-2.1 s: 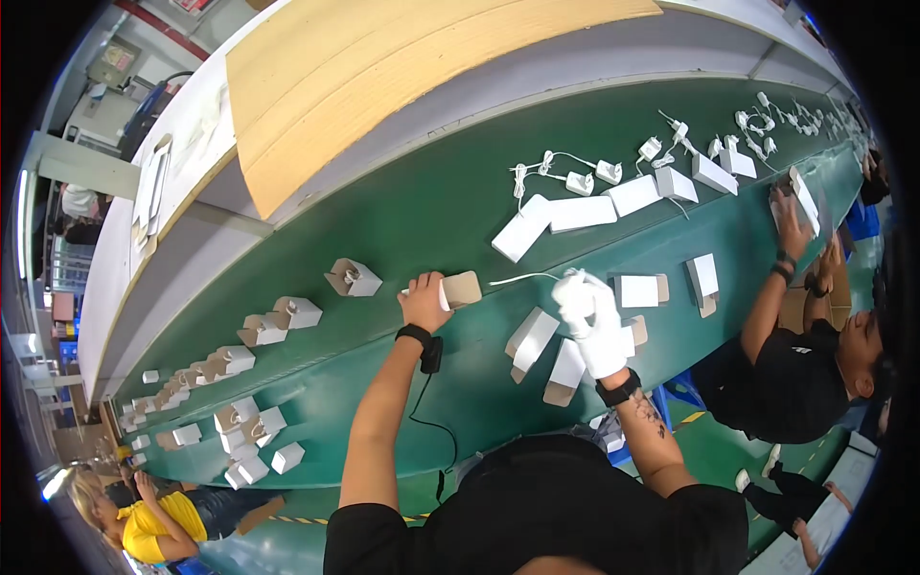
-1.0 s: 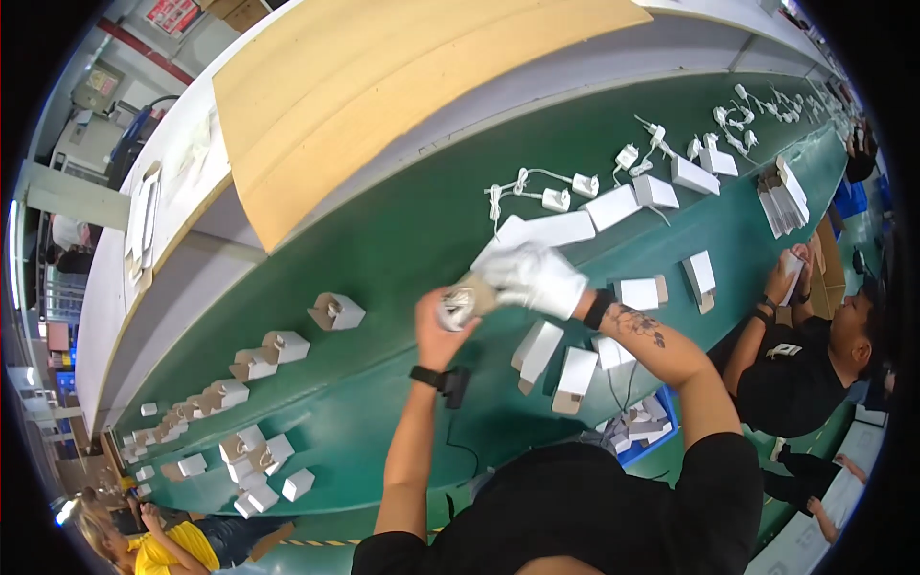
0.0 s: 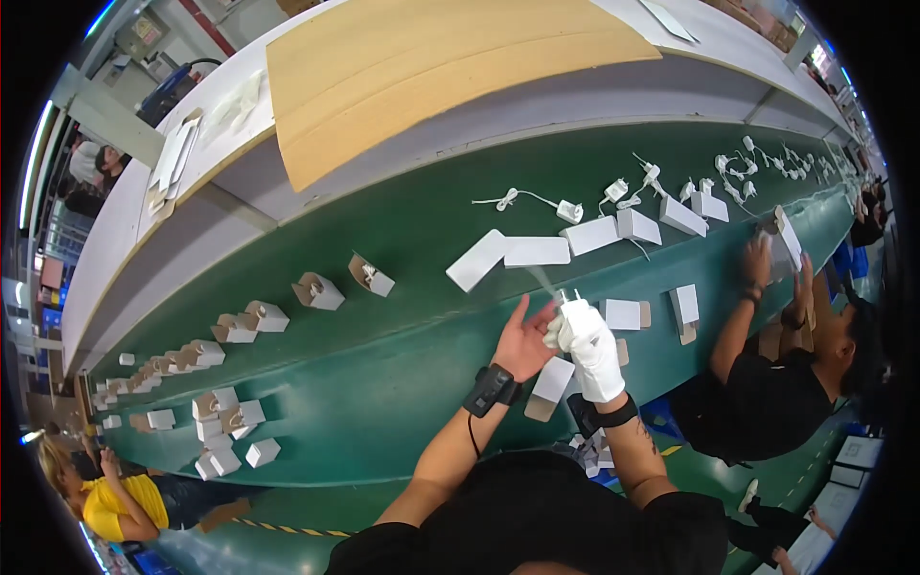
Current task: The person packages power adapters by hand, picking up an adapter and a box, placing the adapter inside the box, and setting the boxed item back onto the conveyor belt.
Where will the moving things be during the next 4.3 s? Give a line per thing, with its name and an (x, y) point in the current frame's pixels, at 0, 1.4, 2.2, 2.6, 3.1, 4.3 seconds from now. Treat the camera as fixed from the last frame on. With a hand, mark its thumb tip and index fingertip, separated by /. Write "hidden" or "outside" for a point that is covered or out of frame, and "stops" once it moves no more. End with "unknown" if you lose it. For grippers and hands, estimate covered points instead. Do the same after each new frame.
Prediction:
small white cardboard box: (476, 260) (466, 308) (497, 313) (422, 282) (331, 279) (331, 279)
small white cardboard box: (536, 252) (536, 252) (536, 252) (536, 252) (536, 252) (451, 286)
white power adapter with cable: (574, 313) (520, 297) (523, 310) (420, 275) (329, 275) (329, 275)
white power adapter with cable: (569, 211) (569, 211) (569, 211) (545, 223) (514, 223) (517, 308)
left hand: (524, 297)/(557, 305) (451, 335)/(472, 293) (485, 357)/(489, 309) (433, 303)/(408, 274) (476, 318)/(506, 324) (458, 308)/(444, 269)
right hand: (561, 346)/(559, 318) (527, 309)/(511, 325) (522, 334)/(520, 324) (533, 240)/(543, 229) (504, 252)/(520, 230) (535, 323)/(519, 321)

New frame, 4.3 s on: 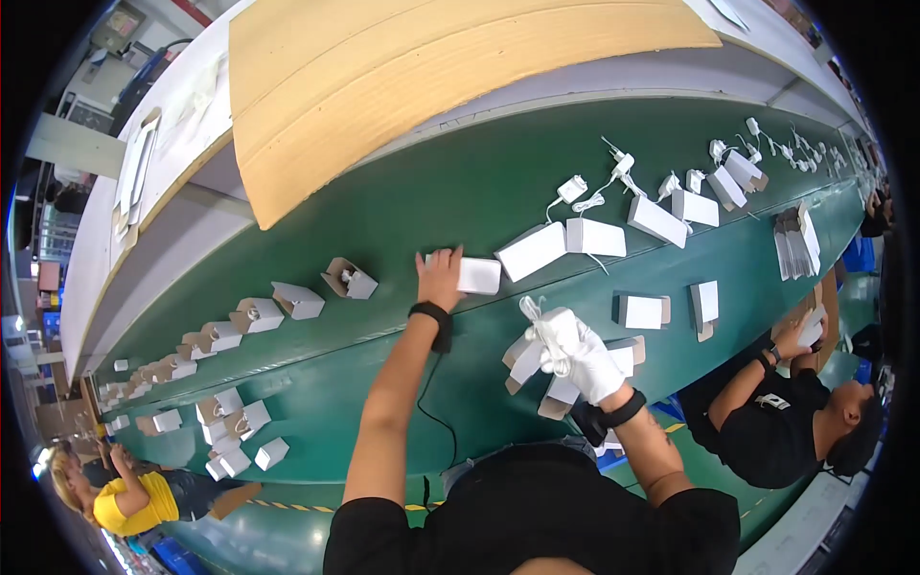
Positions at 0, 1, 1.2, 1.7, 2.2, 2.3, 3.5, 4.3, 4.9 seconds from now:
small white cardboard box: (469, 275) (509, 334) (467, 303) (382, 271) stops
small white cardboard box: (530, 252) (530, 252) (530, 252) (530, 252) (530, 252) (530, 252) (511, 322) (435, 260) (386, 280)
white power adapter with cable: (555, 331) (532, 334) (467, 303) (380, 266) stops
white power adapter with cable: (572, 188) (572, 188) (572, 188) (560, 183) (631, 340) (600, 359) (555, 337) (435, 260) (384, 274)
white power adapter with cable: (668, 185) (668, 185) (668, 185) (668, 185) (668, 185) (668, 185) (668, 185) (668, 185) (579, 181)
left hand: (474, 292)/(460, 248) (514, 355)/(504, 301) (489, 326)/(468, 284) (402, 292)/(361, 280) (545, 311)/(586, 315) (524, 300)/(556, 291) (496, 358)/(516, 295) (465, 292)/(440, 253) (480, 332)/(504, 323)
right hand: (566, 328)/(546, 321) (515, 338)/(515, 327) (531, 266)/(529, 253) (562, 211)/(565, 185) (604, 324)/(587, 310) (587, 359)/(574, 345) (532, 331)/(532, 313) (516, 225)/(522, 219) (576, 193)/(575, 175)

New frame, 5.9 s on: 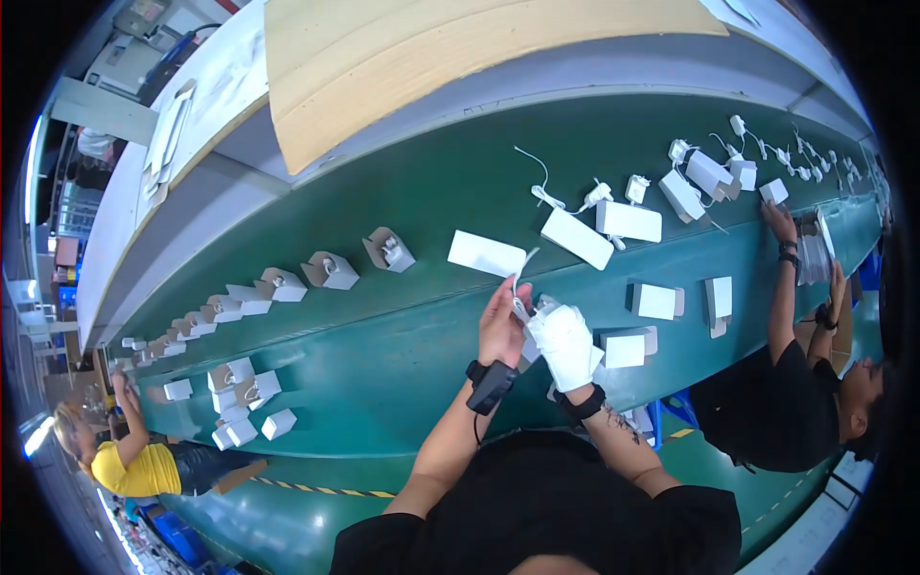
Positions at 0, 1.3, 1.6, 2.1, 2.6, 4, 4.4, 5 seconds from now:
small white cardboard box: (487, 254) (531, 310) (530, 309) (490, 295) (415, 251) (372, 247) stops
small white cardboard box: (576, 239) (576, 239) (576, 239) (576, 239) (576, 239) (576, 239) (576, 239) (500, 295)
small white cardboard box: (630, 221) (630, 221) (630, 221) (630, 221) (580, 236) (658, 253) stops
white power adapter with cable: (545, 309) (563, 305) (557, 305) (469, 269) (414, 247) (370, 242) stops
white power adapter with cable: (637, 188) (637, 188) (637, 188) (637, 188) (637, 188) (551, 290) (585, 301) (565, 322)
left hand: (507, 291)/(519, 277) (527, 349)/(529, 289) (532, 346)/(529, 291) (509, 324)/(491, 288) (429, 261)/(388, 232) (486, 242)/(499, 225) (507, 289)/(503, 240) (493, 331)/(509, 275)
right hand: (530, 323)/(536, 315) (544, 330)/(549, 301) (543, 326)/(549, 312) (493, 312)/(498, 306) (581, 243)/(581, 232) (515, 294)/(511, 281) (581, 308)/(569, 296) (581, 318)/(544, 318)

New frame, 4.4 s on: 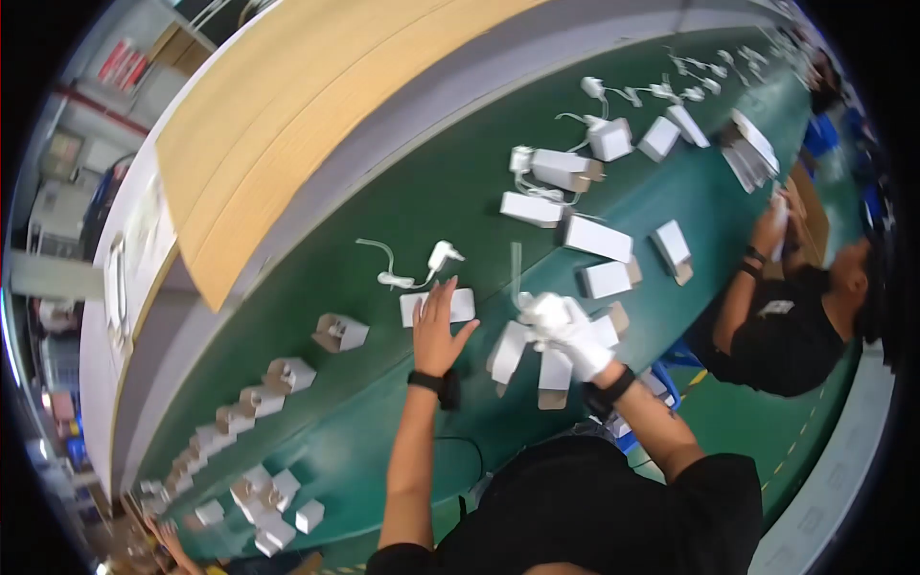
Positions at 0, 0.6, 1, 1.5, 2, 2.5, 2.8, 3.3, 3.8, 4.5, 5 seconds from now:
small white cardboard box: (437, 306) (460, 341) (470, 356) (394, 343) (334, 342) stops
small white cardboard box: (533, 210) (533, 210) (533, 210) (533, 210) (533, 210) (533, 210) (533, 210) (533, 210) (475, 262) (505, 314) (489, 324)
white power adapter with cable: (543, 310) (525, 345) (496, 331) (390, 342) (330, 338) stops
white power adapter with cable: (441, 254) (441, 254) (441, 254) (441, 254) (478, 295) (540, 317) (533, 302) (529, 291) (590, 280) (527, 307) (498, 317)
left hand: (474, 323)/(452, 281) (476, 368)/(470, 310) (505, 374)/(483, 321) (444, 357)/(410, 328) (434, 364)/(435, 354) (454, 302)/(478, 291) (459, 306)/(465, 283) (503, 313)/(486, 281) (456, 276)/(461, 246) (506, 334)/(496, 295) (514, 336)/(486, 303)
right hand: (549, 312)/(534, 305) (550, 323)/(517, 338) (507, 346)/(499, 326) (435, 307)/(433, 298) (474, 293)/(454, 277) (557, 328)/(512, 320) (536, 327)/(528, 292) (520, 316)/(517, 295) (596, 295)/(585, 277) (531, 317)/(529, 307) (509, 324)/(502, 316)

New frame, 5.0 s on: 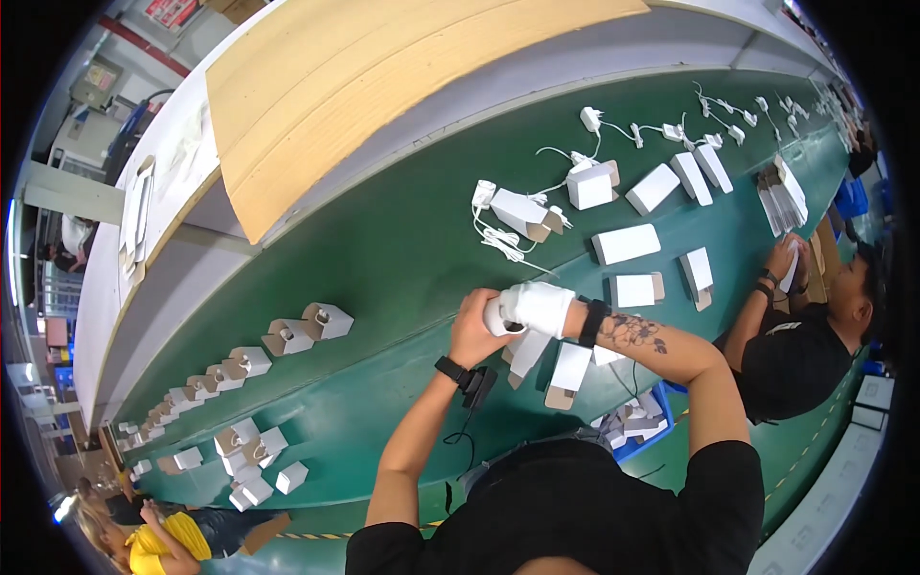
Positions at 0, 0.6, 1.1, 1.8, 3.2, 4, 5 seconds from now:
small white cardboard box: (499, 316) (372, 318) (293, 360) stops
small white cardboard box: (523, 214) (523, 214) (523, 214) (523, 214) (444, 313) (433, 310) (450, 380)
white power adapter with cable: (507, 312) (368, 317) (353, 312) (353, 312) hidden hidden hidden
white power adapter with cable: (483, 194) (454, 224) (421, 246) (504, 319) (555, 317) (494, 357) (435, 415)
left hand: (519, 332)/(499, 296) (399, 316)/(362, 313) (440, 363)/(417, 347) (492, 298)/(502, 284) (490, 307)/(479, 272) (467, 326)/(493, 313) (474, 379)/(455, 341)
right hand: (517, 319)/(511, 311) (475, 219)/(503, 214) (451, 233)/(448, 229) (504, 313)/(510, 301) (580, 294)/(557, 279) (492, 347)/(495, 319) (475, 370)/(466, 368)

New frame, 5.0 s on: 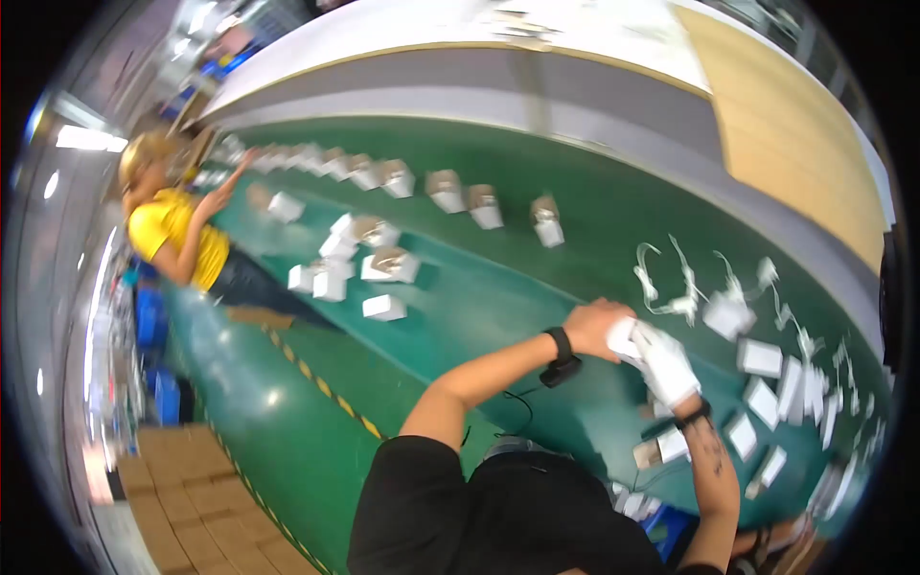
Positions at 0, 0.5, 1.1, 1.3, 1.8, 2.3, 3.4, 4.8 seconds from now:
small white cardboard box: (622, 338) (590, 241) (584, 198) stops
small white cardboard box: (727, 316) (727, 316) (727, 316) (727, 316) (727, 316) (727, 316) (674, 314) (581, 213)
white power adapter with cable: (641, 341) (588, 241) (588, 193) (588, 193) (588, 193) hidden hidden hidden
white power adapter with cable: (684, 306) (683, 304) (694, 323) (659, 352) (684, 336) (694, 324) (693, 319) (579, 208)
white power adapter with cable: (733, 287) (733, 287) (733, 287) (733, 287) (733, 287) (733, 287) (733, 287) (730, 359)
left hand: (615, 360)/(632, 318) (609, 265)/(585, 227) (627, 322)/(639, 350) (642, 303)/(662, 315) (675, 307)/(684, 291) (687, 294)/(692, 287) (651, 337)/(676, 305) (657, 292)/(678, 292)
right hand: (637, 351)/(633, 343) (684, 294)/(695, 294) (692, 319)/(706, 307) (671, 354)/(677, 336) (685, 344)/(674, 328) (677, 329)/(675, 320) (675, 335)/(677, 329) (755, 361)/(750, 330)

